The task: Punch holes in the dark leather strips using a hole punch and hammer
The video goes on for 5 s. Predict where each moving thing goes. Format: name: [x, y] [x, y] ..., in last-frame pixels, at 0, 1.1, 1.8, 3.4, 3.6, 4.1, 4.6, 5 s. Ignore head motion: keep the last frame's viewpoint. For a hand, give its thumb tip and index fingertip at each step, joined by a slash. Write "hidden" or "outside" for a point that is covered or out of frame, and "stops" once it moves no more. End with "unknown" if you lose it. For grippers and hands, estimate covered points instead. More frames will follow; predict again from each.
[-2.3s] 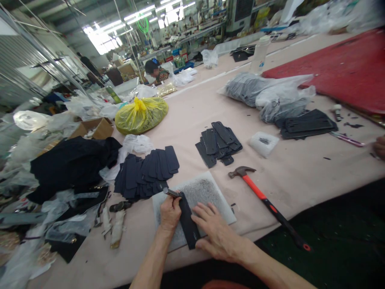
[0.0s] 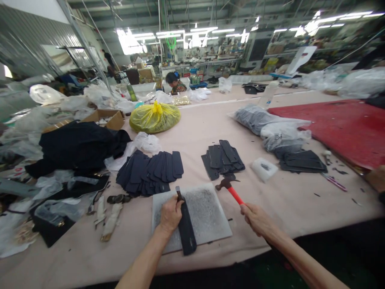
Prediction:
claw hammer with red and black handle: [239, 201] [246, 214] stops
metal hole punch: [179, 194] [163, 190] [169, 195] [170, 195] [170, 196] [162, 195] [167, 202] [168, 202]
dark leather strip: [186, 227] [184, 226] [187, 229] [182, 227] [182, 227] [177, 199] [179, 197] [181, 196]
left hand: [179, 201]/[181, 199] [169, 194]/[171, 196] [172, 202]/[176, 199] [174, 202]/[177, 199] [174, 203]/[177, 199] [171, 201]/[174, 198] [176, 207]/[179, 203] [177, 207]/[181, 205]
right hand: [243, 204]/[244, 214] [185, 260]/[181, 223] [184, 203]/[182, 205] [267, 283]/[264, 277] [217, 273]/[214, 249] [183, 220]/[179, 204] [190, 217]/[183, 203] [189, 216]/[185, 202]

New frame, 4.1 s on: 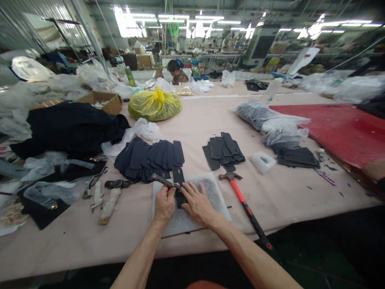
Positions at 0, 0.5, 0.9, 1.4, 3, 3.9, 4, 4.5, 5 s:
claw hammer with red and black handle: [244, 203] [244, 203] [244, 203] [244, 203] [267, 167] [215, 193] [222, 193] [248, 196] [238, 177]
metal hole punch: [164, 181] [169, 188] [170, 188] [172, 191] [184, 191] [183, 194] [184, 193] [182, 191] [176, 188]
left hand: [174, 187]/[176, 185] [178, 193]/[181, 190] [180, 193]/[183, 191] [181, 195]/[183, 192] [181, 198]/[186, 195] [181, 197]/[185, 196] [181, 197]/[185, 195] [181, 197]/[185, 194] [180, 193]/[182, 189]
right hand: [185, 206]/[181, 190] [191, 203]/[185, 190] [191, 202]/[187, 189] [191, 202]/[188, 188] [241, 191]/[240, 197] [231, 195]/[236, 203] [227, 199]/[234, 206] [238, 197]/[236, 194] [190, 202]/[183, 191]

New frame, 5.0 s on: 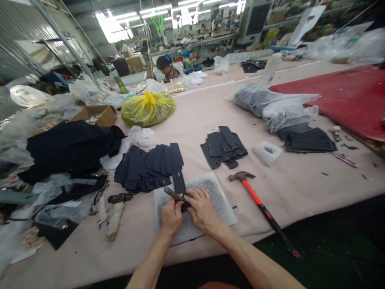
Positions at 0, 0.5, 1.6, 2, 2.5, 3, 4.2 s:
metal hole punch: [174, 196] [159, 196] [165, 198] [164, 198] [163, 198] stops
dark leather strip: [177, 155] [177, 155] [177, 155] [176, 154] [187, 166] [213, 208] [187, 213]
left hand: [179, 201]/[181, 196] [167, 200]/[170, 198] [167, 202]/[172, 199] [167, 202]/[171, 198] [167, 201]/[171, 198] [168, 201]/[170, 198] [169, 198]/[171, 196]
right hand: [191, 209]/[182, 198] [192, 208]/[186, 200] [178, 162]/[182, 156] [178, 164]/[177, 161] [198, 169]/[192, 169] [204, 183]/[200, 187] [196, 243]/[185, 209]

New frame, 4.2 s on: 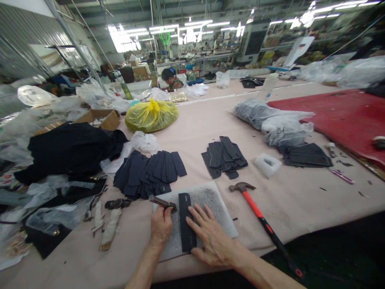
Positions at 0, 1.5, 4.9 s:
metal hole punch: [162, 202] [178, 193] [181, 192]
left hand: [169, 205]/[172, 204] [182, 196]/[185, 193] [181, 196]/[181, 193]
right hand: [197, 255]/[186, 218] [192, 254]/[186, 215] [187, 248]/[180, 219]

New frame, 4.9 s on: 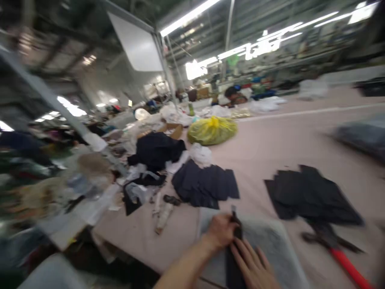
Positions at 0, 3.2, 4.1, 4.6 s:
metal hole punch: [234, 215] [220, 228] [219, 227] [224, 229]
dark leather strip: [235, 255] [235, 249] [237, 227] [237, 226]
left hand: [233, 219]/[233, 216] [224, 234]/[229, 232] [230, 239]/[234, 237] [235, 239]/[239, 237]
right hand: [233, 284]/[229, 244] [241, 280]/[231, 254] [240, 258]/[237, 222] [252, 258]/[245, 232]

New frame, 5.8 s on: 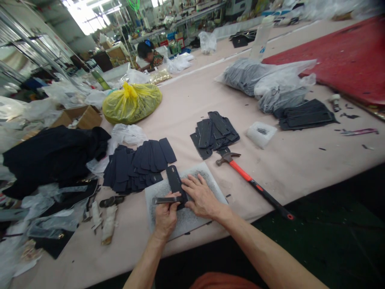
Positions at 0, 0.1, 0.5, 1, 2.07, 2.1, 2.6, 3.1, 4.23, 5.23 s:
claw hammer with red and black handle: [251, 181] [251, 181] [244, 177] [232, 186] [160, 237] [148, 263] [238, 192] [208, 186] stops
metal hole punch: [167, 200] [170, 199] [174, 198] [178, 197] [178, 196] [179, 198] [176, 195] [171, 195] [159, 197] [160, 199]
dark leather strip: [176, 185] [176, 185] [175, 186] [175, 186] [175, 186] [175, 186] [175, 186] [176, 184] hidden [200, 141]
left hand: [176, 201]/[180, 196] [176, 201]/[181, 195] [178, 202]/[181, 196] [177, 204]/[180, 203] [177, 203]/[181, 201] [177, 203]/[180, 201] [177, 203]/[180, 200] [174, 200]/[178, 195] [163, 201]/[168, 196] [164, 201]/[168, 196]
right hand: [188, 203]/[181, 188] [187, 204]/[179, 188] [238, 179]/[239, 171] [233, 185]/[235, 196] [211, 218]/[224, 224] [211, 218]/[224, 224] [241, 186]/[241, 186] [185, 206]/[180, 199] unknown

